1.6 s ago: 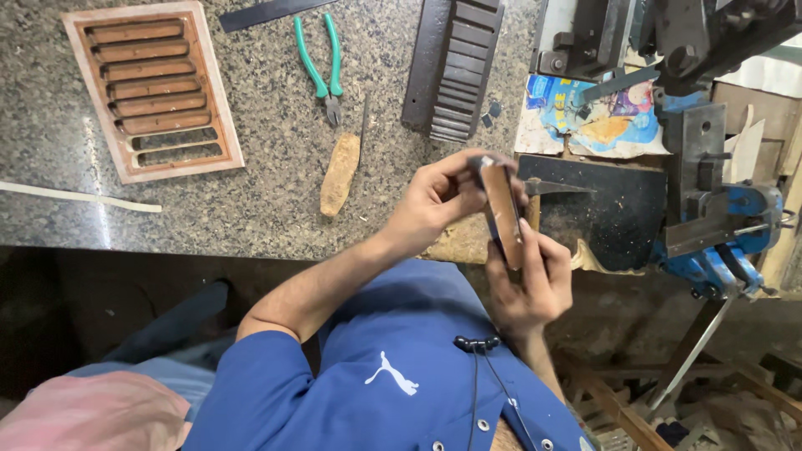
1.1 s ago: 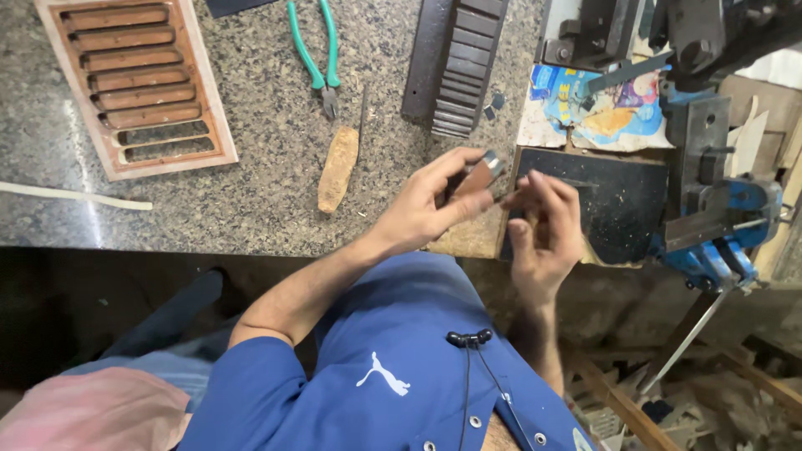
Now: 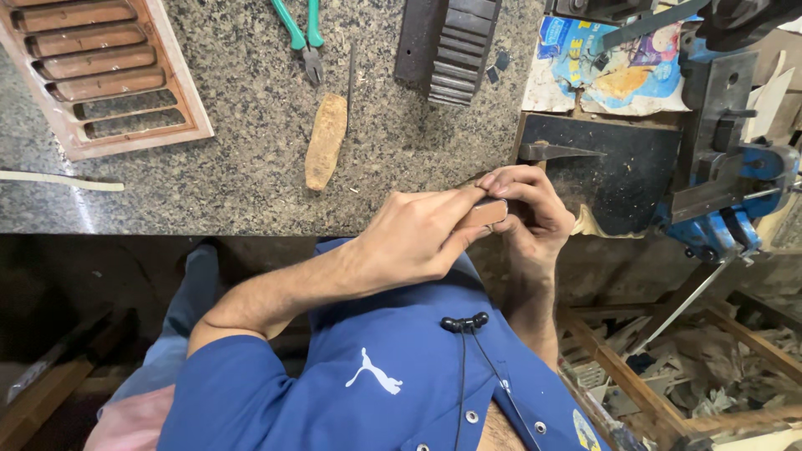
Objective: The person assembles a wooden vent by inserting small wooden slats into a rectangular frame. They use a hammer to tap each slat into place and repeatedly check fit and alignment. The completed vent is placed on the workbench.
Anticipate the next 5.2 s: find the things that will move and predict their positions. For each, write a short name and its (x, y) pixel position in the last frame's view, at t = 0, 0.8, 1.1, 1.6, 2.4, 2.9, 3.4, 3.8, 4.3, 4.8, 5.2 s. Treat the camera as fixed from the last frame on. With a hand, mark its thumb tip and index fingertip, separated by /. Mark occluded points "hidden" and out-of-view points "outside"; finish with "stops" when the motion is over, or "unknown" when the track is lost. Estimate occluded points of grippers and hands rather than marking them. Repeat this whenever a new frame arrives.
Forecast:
brown wooden slat: (482, 214) (468, 172) (452, 117) hidden hidden (479, 76) (524, 206) (501, 220) (480, 234) (479, 224) (484, 210)
bent dark steel band loop: (489, 202) (472, 158) (444, 104) (410, 38) (406, 46) (479, 63) (531, 191) (476, 239) (472, 226) (471, 216) (475, 199)
wooden-handled hammer: (539, 160) (539, 160) (536, 188) (517, 184) (496, 75) (556, 187) stops
left hand: (484, 231)/(489, 186) (457, 188)/(460, 155) (453, 128)/(447, 124) (436, 23)/(437, 30) (440, 33)/(439, 41) (468, 86)/(462, 65) (503, 213)/(519, 180) (481, 228)/(507, 229) (469, 192)/(499, 203) (472, 185)/(499, 198) (468, 180)/(496, 178)
right hand: (493, 226)/(494, 190) (518, 190)/(523, 162) (518, 190)/(555, 163) (509, 178)/(535, 135) (503, 111)/(520, 47) (548, 175)/(565, 140) (537, 217)/(560, 177) (515, 248)/(523, 197) (523, 204)/(529, 165) (518, 194)/(528, 155) (506, 208)/(512, 170)

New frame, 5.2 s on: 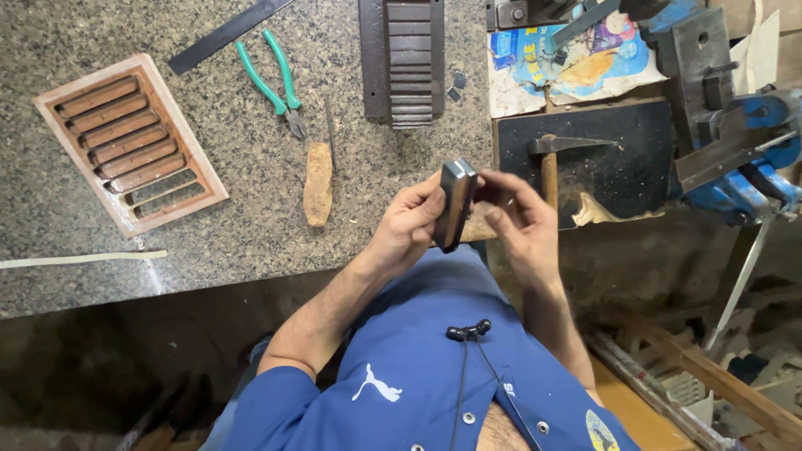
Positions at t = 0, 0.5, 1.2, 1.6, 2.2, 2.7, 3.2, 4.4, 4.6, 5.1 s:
brown wooden slat: (459, 213) (448, 204) (446, 243) (458, 257) (576, 209) (603, 179) stops
bent dark steel band loop: (450, 205) (444, 197) (444, 234) (461, 237) (535, 188) (684, 174) (715, 108) (673, 69) stops
steel lever handle of bender: (741, 279) (741, 279) (741, 279) (741, 279) (741, 279) (741, 279) (741, 279) (699, 297) (691, 291) (701, 295)
left hand: (437, 189)/(467, 183) (443, 196)/(447, 171) (439, 235)/(447, 213) (450, 252)/(468, 227) (539, 198)/(540, 174) (660, 192)/(691, 170) (697, 117)/(726, 110) (656, 71)/(672, 68) stops
right hand: (483, 208)/(483, 173) (451, 240)/(450, 215) (450, 272)/(448, 254) (460, 287)/(451, 267) (570, 210)/(574, 195) (641, 194)/(656, 177) (701, 285)/(730, 281) (699, 332)/(713, 337) (692, 332)/(708, 339) (697, 337)/(710, 345)

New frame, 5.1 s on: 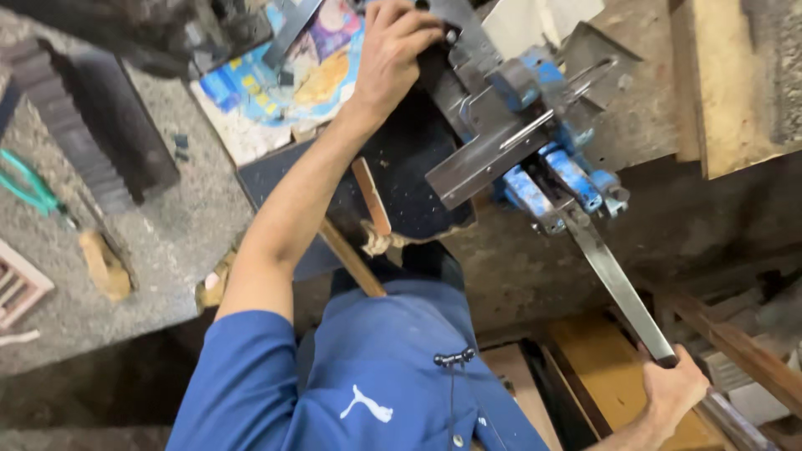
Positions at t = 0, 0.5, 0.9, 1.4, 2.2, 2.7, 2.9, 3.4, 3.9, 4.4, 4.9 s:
brown wooden slat: (371, 195) (371, 195) (371, 195) (356, 184) (78, 325) (8, 378) (13, 366) (30, 356) (20, 370) outside outside
bent dark steel band loop: (440, 31) (441, 21) (365, 136) (183, 264) (61, 333) (66, 332) (61, 339) (30, 352) outside outside outside
steel lever handle of bender: (619, 284) (613, 281) (556, 295) (556, 295) (556, 295) (556, 295) (556, 295) (556, 295) hidden hidden hidden
left hand: (418, 42)/(436, 30) (425, 30)/(436, 20) (340, 131)/(349, 106) (147, 257)/(151, 233) (28, 333)/(26, 312) (31, 334)/(29, 317) (30, 341)/(26, 324) (19, 356)/(17, 342) outside outside outside
right hand: (631, 332)/(652, 340) (624, 326)/(648, 334) (533, 240)/(545, 226) (355, 204)/(365, 167) (144, 340)/(117, 320) (80, 381)/(45, 350) (98, 361)/(51, 349) (128, 330)/(87, 320) (138, 344)/(99, 307) (59, 366)/(7, 367) outside

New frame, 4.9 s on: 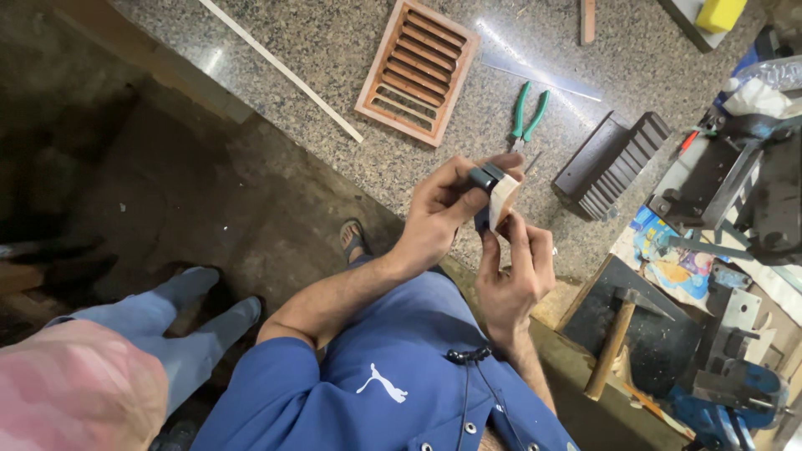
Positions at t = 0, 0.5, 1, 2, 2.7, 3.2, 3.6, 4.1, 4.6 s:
brown wooden slat: (503, 203) (616, 212) (702, 240) (675, 209) (543, 85) (536, 91) (594, 125) (601, 108) (587, 115)
bent dark steel band loop: (484, 194) (550, 180) (588, 209) (524, 124) (505, 106) (522, 104) (530, 113) (540, 121) (546, 126)
left hand: (483, 192)/(486, 187) (545, 196)/(555, 187) (575, 221)/(595, 214) (506, 82)/(527, 83) (504, 92)/(508, 101) (518, 111)/(522, 116) (532, 87)/(540, 93) (535, 109)/(541, 107) (539, 135)/(541, 130)
right hand: (491, 228)/(512, 207) (544, 207)/(590, 181) (577, 222)/(624, 198) (662, 218)/(717, 210) (526, 133)/(576, 106) (519, 149)/(550, 120) (574, 159)/(636, 140) (563, 146)/(617, 127) (549, 153)/(585, 128)

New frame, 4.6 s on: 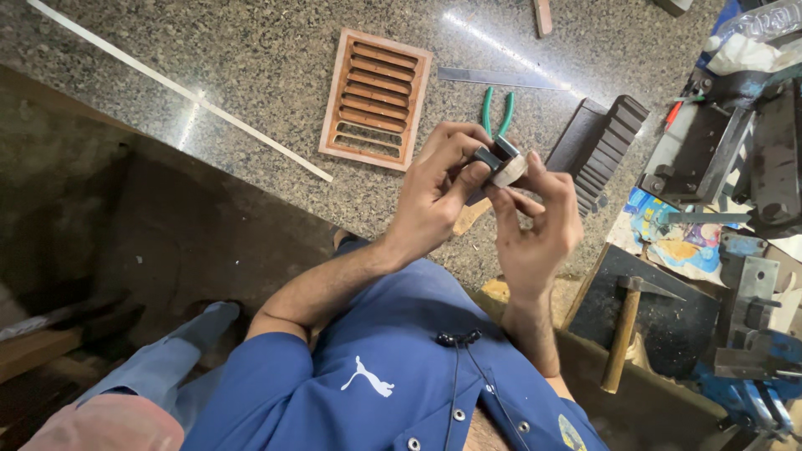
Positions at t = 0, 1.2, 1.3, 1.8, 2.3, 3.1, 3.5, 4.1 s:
brown wooden slat: (506, 173) (464, 191) (466, 193) (498, 206) (524, 267) (534, 276) (535, 269) (528, 260)
bent dark steel band loop: (493, 157) (461, 177) (463, 179) (484, 203) (509, 259) (517, 262) (520, 254) (514, 249)
left hand: (487, 167)/(488, 161) (465, 165)/(475, 128) (467, 168)/(475, 132) (486, 195)/(503, 152) (508, 263)/(523, 229) (515, 260)/(520, 245) (520, 255)/(527, 235) (522, 260)/(528, 239)
right hand: (502, 181)/(532, 154) (471, 228)/(476, 192) (472, 230)/(477, 194) (487, 236)/(511, 197) (507, 272)/(537, 243) (511, 279)/(552, 254) (513, 275)/(554, 249) (506, 264)/(538, 240)

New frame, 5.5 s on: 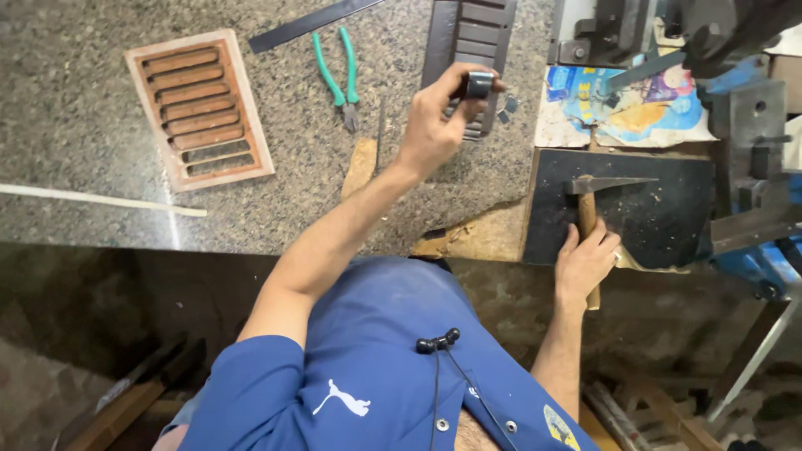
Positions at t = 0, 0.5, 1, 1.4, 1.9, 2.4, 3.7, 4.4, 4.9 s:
brown wooden slat: hidden hidden hidden hidden hidden (453, 160) (427, 258) (467, 255) (465, 242)
bent dark steel band loop: (474, 88) (488, 94) (498, 93) (500, 93) (498, 87) (443, 156) (413, 248) (449, 249) (450, 237)
wooden-handled hammer: (588, 225) (595, 223) (540, 146) (554, 145) (540, 142) (555, 239) (552, 260) stops
left hand: (471, 100)/(494, 74) (480, 101)/(498, 80) (493, 106)/(504, 83) (494, 103)/(503, 77) (489, 96)/(503, 77) (427, 139)/(456, 126) (383, 256)/(423, 234) (433, 242)/(469, 211) (442, 234)/(460, 196)
right hand: (569, 220)/(603, 211) (569, 231)/(599, 207) (532, 187)/(560, 141) (530, 160)/(551, 114) (537, 185)/(563, 142) (560, 212)/(564, 193) (428, 272)/(449, 240) (456, 268)/(484, 233) (461, 261)/(487, 232)

